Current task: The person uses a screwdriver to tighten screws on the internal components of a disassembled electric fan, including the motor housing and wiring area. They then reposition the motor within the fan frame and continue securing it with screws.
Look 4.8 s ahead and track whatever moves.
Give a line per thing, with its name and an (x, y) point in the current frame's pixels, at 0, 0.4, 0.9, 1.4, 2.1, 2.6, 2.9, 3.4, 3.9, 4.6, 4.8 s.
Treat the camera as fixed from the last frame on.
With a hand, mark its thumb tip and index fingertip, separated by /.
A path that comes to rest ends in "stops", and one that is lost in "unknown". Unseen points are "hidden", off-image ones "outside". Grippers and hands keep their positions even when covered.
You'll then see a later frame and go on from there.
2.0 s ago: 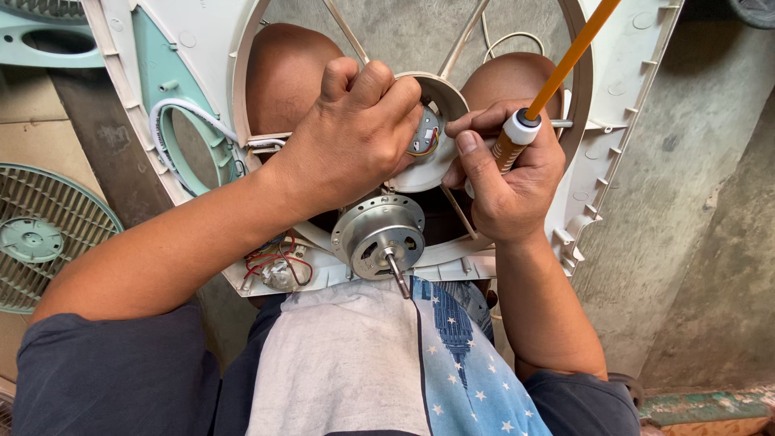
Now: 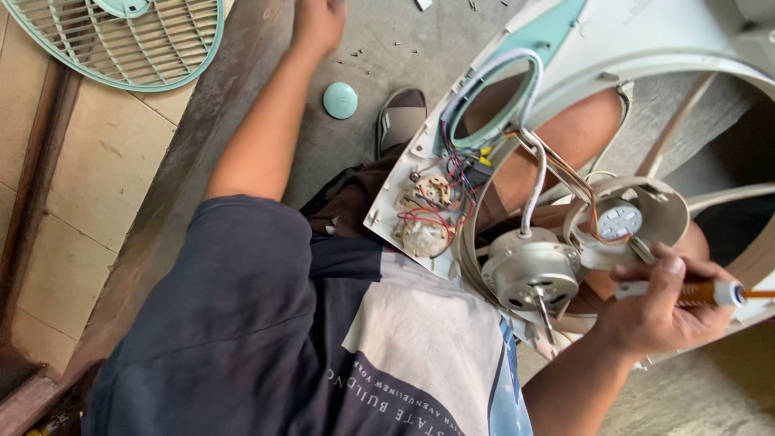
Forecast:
orange and white screwdriver: (729, 293) (745, 300) (745, 301) (750, 296) (738, 281) (733, 272) (738, 279) (730, 283) (728, 286) stops
left hand: (343, 8)/outside (369, 70)/(370, 56) (397, 34)/(397, 28) (416, 50)/(420, 36) (372, 87)/(372, 88) (369, 25)/(370, 31) (315, 43)/(312, 32) (321, 64)/(323, 49) (325, 63)/(326, 42) (337, 64)/(329, 45) (340, 58)/(334, 35)
right hand: (684, 258)/(696, 266) (698, 261)/(695, 270) (697, 262)/(699, 272) (701, 254)/(704, 264) (688, 244)/(693, 256) (684, 244)/(692, 251) (688, 247)/(692, 255) (688, 249)/(689, 254) stops

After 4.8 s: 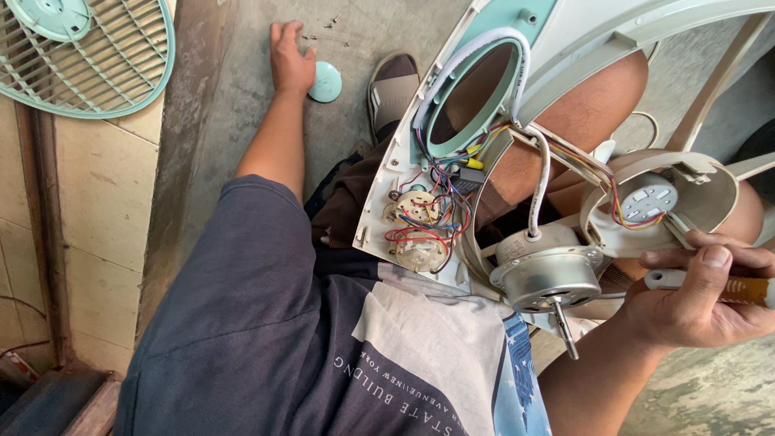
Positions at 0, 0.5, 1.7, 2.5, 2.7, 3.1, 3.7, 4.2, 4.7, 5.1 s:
orange and white screwdriver: (763, 293) (753, 288) (738, 284) (756, 321) (751, 326) (716, 344) (746, 345) (738, 406) (737, 406) (728, 397)
white plastic fan frame: (666, 187) (661, 186) (645, 189) (639, 197) stops
small metal screw: hidden hidden hidden (699, 296) (691, 294) (696, 291) (704, 288) (731, 282) (736, 286) (740, 292)
left hand: (313, 45)/(302, 20) (311, 24)/(307, 18) outside (698, 290)/(717, 290) (697, 292)/(716, 288) (697, 292)/(702, 276) (707, 279)/(714, 267) (732, 267)/(754, 259) (740, 276)/(752, 264) (744, 285)/(760, 271)
right hand: (726, 250)/(726, 253) (718, 250)/(712, 250) (689, 259)/(692, 267) (684, 295)/(718, 302) (682, 299)/(709, 305) (691, 299)/(723, 308) (700, 330)/(748, 325) (728, 421)/outside (726, 419)/(774, 410) (715, 415)/(768, 404)

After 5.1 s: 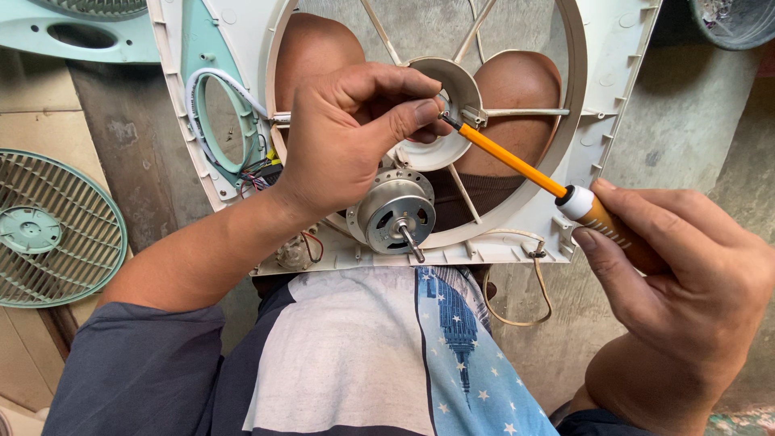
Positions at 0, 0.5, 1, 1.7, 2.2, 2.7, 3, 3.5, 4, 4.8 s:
orange and white screwdriver: (574, 202) (580, 175) (530, 109) (501, 90) (495, 95) (469, 79) (467, 70) (460, 67) (461, 66) (465, 63)
small round grey motor: (440, 104) (440, 104) (428, 115) (431, 117) (429, 116) (431, 112) (437, 106) (433, 112) stops
small metal screw: (441, 114) (450, 102) (437, 77) hidden hidden hidden hidden hidden hidden hidden
left hand: (428, 107)/(438, 89) (403, 87)/(410, 63) (392, 141)/(399, 129) (396, 150)/(400, 140) (390, 123)/(396, 118) (399, 120)/(398, 92) (406, 119)/(400, 128) (404, 127)/(397, 127) (400, 121)/(394, 123) (389, 119)/(394, 113)
right hand: (581, 226)/(605, 183) (590, 206)/(610, 165) (551, 130)/(552, 98) (521, 108)/(524, 83) (517, 120)/(520, 89) (512, 109)/(504, 85) (495, 101)/(520, 43) (472, 110)/(523, 10) (476, 115)/(513, 18) (484, 102)/outside

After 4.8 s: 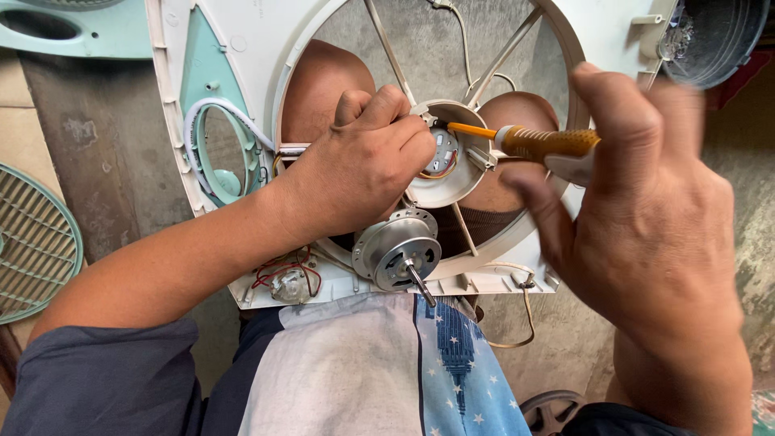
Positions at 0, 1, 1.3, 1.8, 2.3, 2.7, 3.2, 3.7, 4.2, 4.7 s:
orange and white screwdriver: (504, 138) (497, 145) (503, 156) (491, 156) (488, 158) (600, 185) (612, 226) (600, 221) (588, 191) (595, 218)
small metal screw: hidden hidden hidden hidden hidden hidden (457, 168) (450, 169) (453, 147) (448, 177)
left hand: (404, 162)/(411, 159) (408, 165)/(406, 161) (431, 198)/(408, 162) (403, 164)/(403, 170) (403, 164)/(400, 165) (390, 144)/(398, 153) (445, 176)/(462, 150) (441, 177)/(457, 145) (449, 154)/(461, 119) (426, 168)/(446, 135)
right hand: (515, 172)/(574, 83) (518, 172)/(572, 114) (507, 176)/(556, 108) (501, 186)/(517, 162) (498, 160)/(522, 158) (705, 223)/(702, 209) (726, 266)/(704, 255) (711, 252)/(704, 243) (670, 221)/(691, 204) (670, 252)/(706, 230)

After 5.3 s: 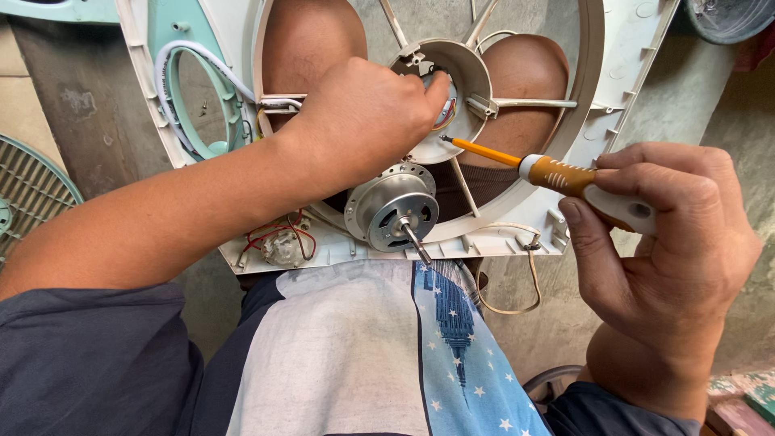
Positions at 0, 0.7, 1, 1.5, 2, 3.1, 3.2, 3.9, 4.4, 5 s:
orange and white screwdriver: (530, 167) (519, 161) (519, 162) (565, 175) (653, 151) (505, 74) (496, 70) (514, 38) (490, 48) (483, 39)
small round grey motor: (441, 103) (447, 103) (447, 101) (440, 83) (444, 96) (442, 100) (442, 100) (439, 101) stops
left hand: (408, 113)/(423, 85) (422, 104)/(423, 87) (419, 103)/(423, 86) (411, 117)/(463, 67) (432, 69)/(424, 62) (430, 95)/(414, 91) (428, 103)/(416, 90) (420, 93)/(419, 83) (423, 93)/(417, 88) (428, 95)/(422, 85)
right hand: (565, 198)/(617, 180) (546, 185)/(593, 174) (545, 187)/(592, 180) (626, 217)/(670, 212) (710, 194)/(740, 174) (514, 105)/(552, 88) (503, 109)/(532, 87) (499, 71)/outside (526, 61)/(554, 15) (487, 86)/outside

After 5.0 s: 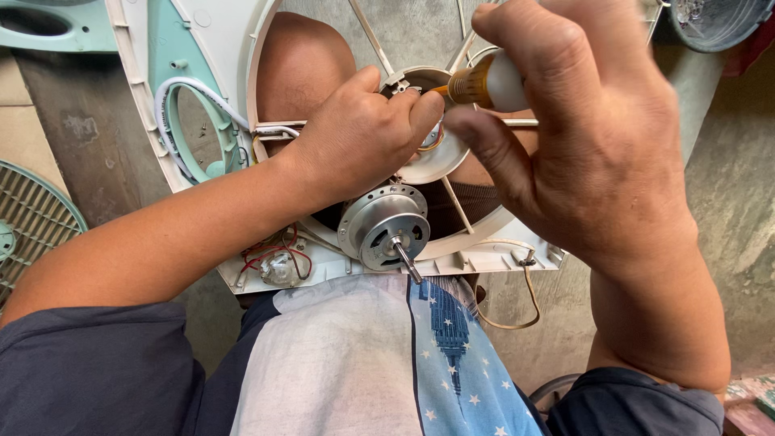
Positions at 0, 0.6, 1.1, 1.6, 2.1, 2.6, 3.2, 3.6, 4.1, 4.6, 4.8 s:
orange and white screwdriver: (460, 87) (488, 83) (501, 87) (490, 94) (493, 88) (493, 82) (483, 80) (479, 86) (478, 83) (475, 86) (481, 88)
left hand: (420, 123)/(414, 114) (419, 137)/(409, 123) (422, 148)/(411, 122) (420, 143)/(415, 114) (420, 143)/(413, 118) (417, 142)/(412, 117) (415, 149)/(413, 123) (409, 151)/(410, 127) (416, 145)/(413, 123) (412, 149)/(408, 130) (408, 150)/(407, 128)
right hand: (468, 127)/(512, 40) (504, 95)/(525, 26) (506, 116)/(541, 45) (496, 143)/(544, 63) (487, 108)/(524, 45) (522, 121)/(542, 63) (508, 112)/(539, 43) (505, 119)/(551, 48) (501, 114)/(552, 33) (495, 107)/(541, 48) (503, 109)/(549, 40)

